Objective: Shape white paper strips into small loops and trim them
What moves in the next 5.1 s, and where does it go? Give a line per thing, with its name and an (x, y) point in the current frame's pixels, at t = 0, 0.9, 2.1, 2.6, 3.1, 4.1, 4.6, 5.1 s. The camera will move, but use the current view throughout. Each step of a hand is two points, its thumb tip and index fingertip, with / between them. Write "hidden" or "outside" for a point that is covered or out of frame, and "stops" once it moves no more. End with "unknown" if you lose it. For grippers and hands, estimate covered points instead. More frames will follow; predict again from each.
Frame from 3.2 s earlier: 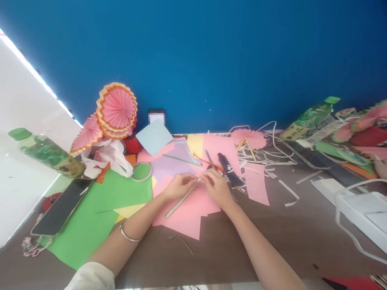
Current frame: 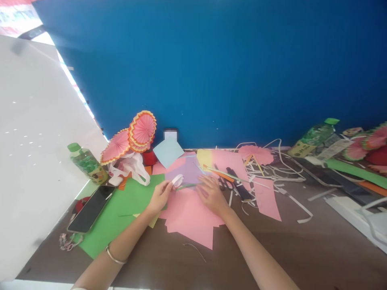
white tape roll: (177, 182) (196, 194) (185, 192) (183, 191) (174, 186) (171, 184) (167, 183) (159, 181)
narrow green paper strip: (187, 186) hidden hidden hidden (198, 185) (192, 188) stops
left hand: (171, 182)/(175, 188) (184, 206)/(192, 201) (185, 203)/(191, 197) (183, 203)/(189, 202) (181, 197)/(185, 194) (175, 193)/(175, 204) (167, 191)/(174, 194) (163, 180)/(167, 177)
right hand: (198, 189)/(194, 188) (198, 187)/(197, 184) (195, 194)/(189, 190) (195, 196)/(188, 195) (192, 201)/(185, 200) (204, 193)/(201, 192) (211, 189)/(208, 187) (203, 197)/(197, 195)

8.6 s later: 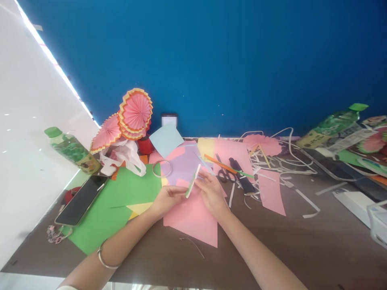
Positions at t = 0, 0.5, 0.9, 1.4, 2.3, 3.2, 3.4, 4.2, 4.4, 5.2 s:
narrow green paper strip: (192, 184) (192, 183) (192, 182) (192, 183) (187, 186) (185, 188) (187, 191) (187, 193) (186, 196) (187, 199)
left hand: (188, 197)/(191, 190) (188, 198)/(190, 191) (189, 197)/(190, 191) (191, 198)/(187, 193) (190, 195)/(187, 188) (188, 193)/(184, 183) (190, 197)/(188, 188) (188, 194)/(184, 183) (188, 192)/(184, 185) (188, 198)/(185, 187)
right hand: (196, 180)/(199, 172) (195, 181)/(198, 173) (196, 180)/(198, 173) (194, 182)/(197, 174) (190, 185)/(192, 179) (188, 187)/(189, 182) (190, 185)/(191, 184) (189, 184)/(192, 182) (189, 184)/(190, 186) (199, 177)/(196, 178)

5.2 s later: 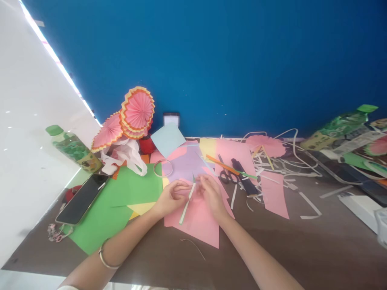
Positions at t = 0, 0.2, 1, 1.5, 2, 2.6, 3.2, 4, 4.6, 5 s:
white tape roll: (164, 168) (164, 168) (188, 179) (184, 179) (190, 180) (188, 182) (191, 184) (181, 183) (184, 194) (186, 190)
narrow green paper strip: (189, 200) (190, 198) (196, 203) stops
left hand: (189, 199)/(187, 188) (188, 196)/(187, 188) (182, 193)/(188, 192) (183, 192)/(185, 190) (183, 193)/(188, 188) (185, 197)/(191, 197) (185, 199)/(190, 197) (182, 196)/(187, 197) (182, 192)/(186, 195) (185, 194)/(185, 196)
right hand: (201, 178)/(198, 178) (195, 183)/(201, 175) (192, 187)/(195, 181) (189, 191)/(186, 194) (186, 194)/(187, 195) (190, 194)/(191, 192) (189, 195)/(189, 190) (197, 194)/(190, 189) (194, 196)/(186, 192) (193, 200)/(185, 195)

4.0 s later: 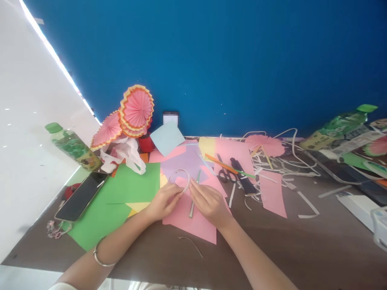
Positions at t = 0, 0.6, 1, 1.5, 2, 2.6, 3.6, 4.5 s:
white tape roll: (180, 181) (181, 192) (183, 187) (182, 183) (184, 180) (177, 177) (168, 181) (160, 174)
black utility knife: (243, 176) (243, 176) (243, 176) (243, 176) (243, 176) (238, 167) (280, 156) (184, 184)
left hand: (181, 195)/(185, 195) (181, 190)/(184, 193) (183, 192)/(183, 194) (182, 194)/(184, 196) (182, 196)/(185, 193) (175, 185)/(177, 186) (160, 174)/(166, 169) (155, 170)/(159, 167)
right hand: (195, 192)/(188, 187) (192, 194)/(185, 190) (191, 198)/(183, 193) (191, 198)/(184, 193) (191, 195)/(188, 192) (232, 173)/(236, 173) (286, 162)/(279, 167) (193, 193)/(189, 187)

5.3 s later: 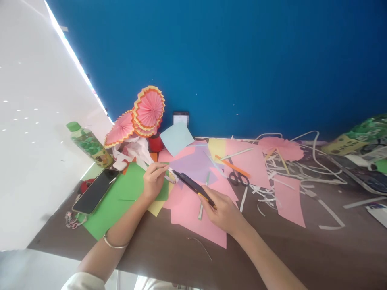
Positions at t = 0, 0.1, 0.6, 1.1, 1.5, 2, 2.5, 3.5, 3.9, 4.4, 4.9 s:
white tape roll: (170, 175) (170, 175) (169, 174) (169, 173) (168, 173) (167, 173) (172, 172) (177, 169) (177, 169) (173, 173) (173, 173)
black utility knife: (194, 186) (194, 186) (193, 187) (193, 187) (193, 187) (193, 187) (199, 183) (204, 180) (204, 181) (201, 185) (201, 185)
left hand: (165, 170)/(170, 168) (165, 170)/(170, 167) (163, 168)/(167, 166) (161, 167)/(165, 164) (160, 167)/(163, 164) (160, 166)/(162, 165) (168, 173)/(172, 171) (172, 174)/(176, 170) (170, 173)/(175, 165) (163, 172)/(171, 164) (162, 171)/(171, 163)
right hand: (203, 198)/(198, 192) (202, 198)/(198, 193) (201, 198)/(198, 195) (201, 198)/(197, 194) (201, 198)/(198, 195) (200, 199)/(198, 195) (209, 191)/(205, 184) (211, 188)/(207, 182) (211, 189)/(209, 181) (209, 193)/(204, 187) (209, 193)/(204, 187)

